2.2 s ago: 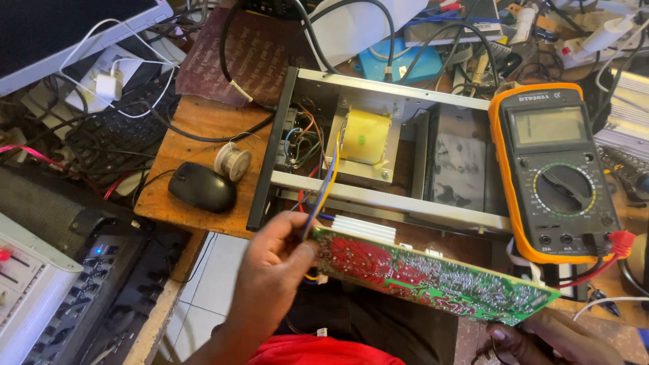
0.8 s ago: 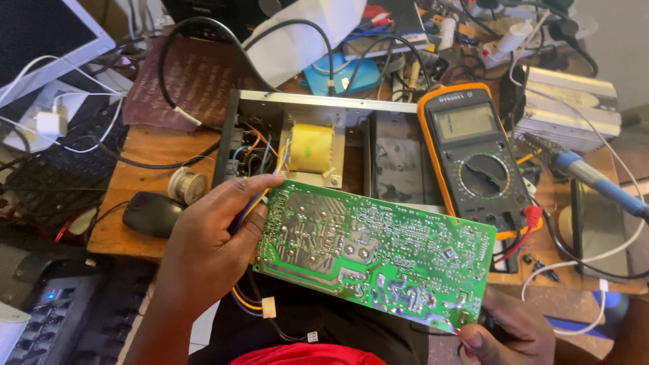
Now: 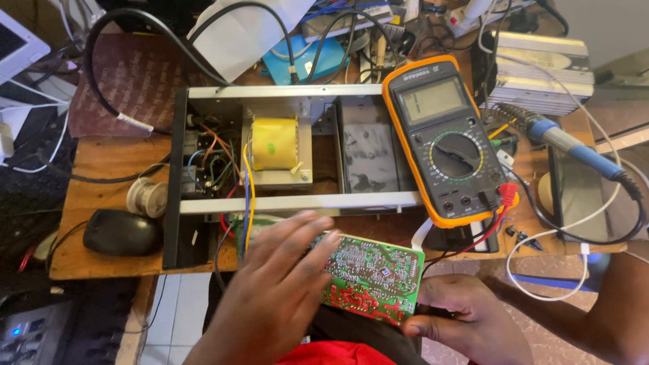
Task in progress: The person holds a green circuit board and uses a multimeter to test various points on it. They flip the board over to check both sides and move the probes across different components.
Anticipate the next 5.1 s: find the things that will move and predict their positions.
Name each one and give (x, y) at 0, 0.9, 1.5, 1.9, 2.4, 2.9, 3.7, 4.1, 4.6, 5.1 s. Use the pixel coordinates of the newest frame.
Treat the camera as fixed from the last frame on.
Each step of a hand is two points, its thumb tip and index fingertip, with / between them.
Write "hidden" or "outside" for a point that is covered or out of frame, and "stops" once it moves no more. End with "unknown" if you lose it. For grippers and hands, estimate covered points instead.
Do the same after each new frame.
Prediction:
green circuit board: (330, 269) (324, 277) (317, 274) (329, 280) (327, 273) (324, 276) (326, 281) (325, 282) (329, 279) (324, 225)
left hand: (326, 276)/(337, 238) (343, 278)/(339, 274) (334, 269)/(330, 261) (355, 253)/(351, 259) (355, 235)/(351, 245) (355, 236)/(351, 244) (357, 251)/(353, 256) (355, 248)/(352, 254) (358, 251)/(356, 253) (278, 181)/(289, 185)
right hand: (406, 328)/(409, 324) (410, 274)/(398, 278) (405, 252)/(395, 258) (415, 277)/(399, 279) (409, 251)/(398, 249) (406, 254)/(389, 251) (406, 269)/(395, 265) (408, 265)/(398, 266) (409, 247)/(409, 270) (385, 313)/(388, 322)

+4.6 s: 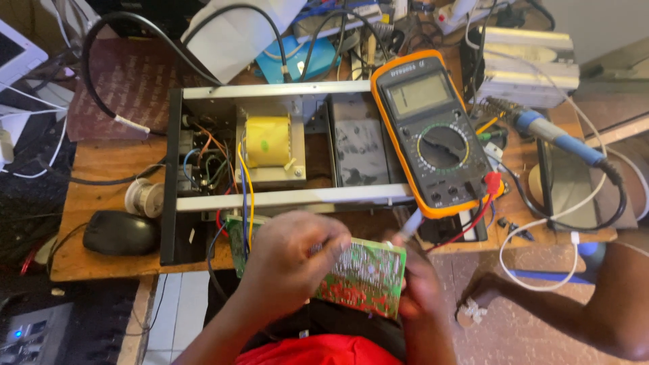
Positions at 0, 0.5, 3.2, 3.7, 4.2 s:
green circuit board: (322, 272) (312, 214) (270, 316) (277, 335) (250, 340)
left hand: (348, 241)/(347, 244) (268, 174)/(279, 178) (205, 305)/(201, 294) (214, 282)/(215, 287) (204, 282)/(208, 285)
right hand: (401, 240)/(401, 262) (374, 298)/(378, 307) unknown

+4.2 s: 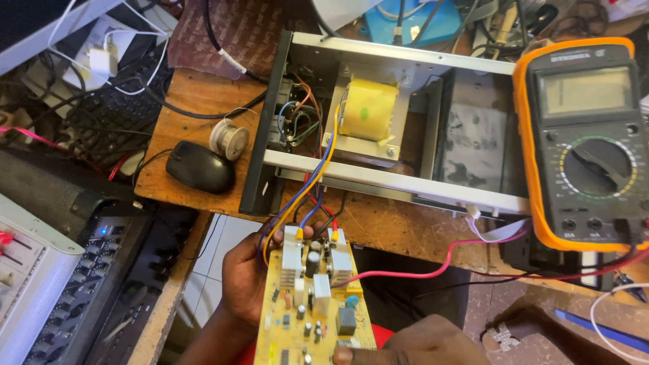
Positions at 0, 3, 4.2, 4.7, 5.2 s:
green circuit board: (312, 309) (435, 253) (435, 239) (434, 241) (421, 245)
left hand: (275, 237)/(279, 242) (325, 255)/(312, 251) (328, 245)/(325, 246) (316, 235)/(316, 247) (320, 250)/(322, 241)
right hand: outside/(359, 359) (517, 333)/(463, 289) (512, 280)/(483, 303) (501, 291)/(483, 295) (489, 292)/(471, 301)

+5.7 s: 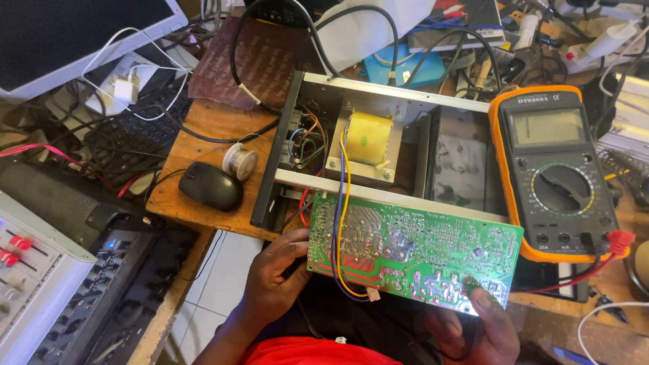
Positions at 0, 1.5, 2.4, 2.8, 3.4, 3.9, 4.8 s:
green circuit board: (411, 251) (407, 265) (409, 259) stops
left hand: (317, 261)/(321, 249) (329, 258)/(337, 247) (328, 244)/(337, 236) (326, 244)/(334, 234) (326, 248)/(330, 250) (323, 256)/(323, 255) (318, 256)/(324, 257)
right hand: (478, 291)/(456, 305) (472, 280)/(449, 307) (475, 272)/(473, 328) (473, 269)/(475, 329) (473, 271)/(466, 325) (471, 272)/(444, 284) (472, 274)/(446, 288)

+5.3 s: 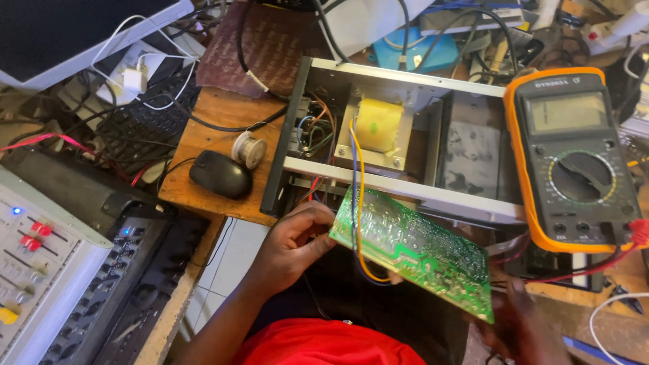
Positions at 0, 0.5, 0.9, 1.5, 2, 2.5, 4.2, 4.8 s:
green circuit board: (416, 248) (422, 245) (426, 248) (428, 247) (430, 241) (432, 236) (458, 278) (423, 153)
blue and yellow wires with white connector: (357, 208) (357, 208) (357, 208) (357, 208) (357, 208) (357, 208) (300, 226) (324, 206)
left hand: (338, 238)/(339, 234) (344, 223)/(344, 217) (350, 220)/(352, 216) (348, 215)/(350, 222) (336, 227)/(319, 226) (303, 246)/(331, 231) (305, 255)/(311, 240) (332, 252)/(335, 234)
right hand: (513, 281)/(480, 289) (501, 266)/(522, 316) (377, 235)/(382, 222) (380, 229)/(386, 220) (371, 236)/(378, 225) (369, 247)/(376, 228) unknown

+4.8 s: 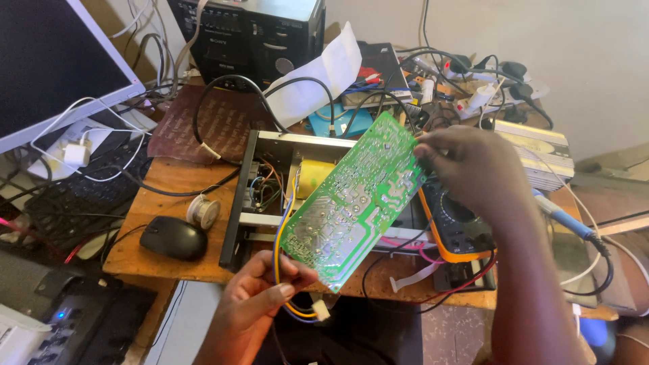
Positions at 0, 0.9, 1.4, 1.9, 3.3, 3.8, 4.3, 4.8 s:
green circuit board: (353, 201) (357, 216) (366, 224) (376, 245) (381, 240) stops
red multimeter probe with lead: (461, 287) (461, 287) (461, 287) (461, 287) (440, 300) outside (370, 339) (365, 351)
black multimeter probe with lead: hidden hidden hidden hidden (420, 344) outside outside outside
blue and yellow wires with white connector: (279, 253) (303, 204) stops
left hand: (288, 290)/(290, 275) (306, 285)/(305, 228) (301, 271)/(297, 218) (291, 270)/(299, 223) (357, 355)/(377, 346) outside (329, 342)/(349, 317) (360, 325)/(365, 300)
right hand: (421, 149)/(418, 142) (434, 177)/(430, 160) (454, 176)/(452, 166) (540, 335)/(499, 331) (417, 309)/(430, 338) (489, 347)/outside outside outside/(479, 352)

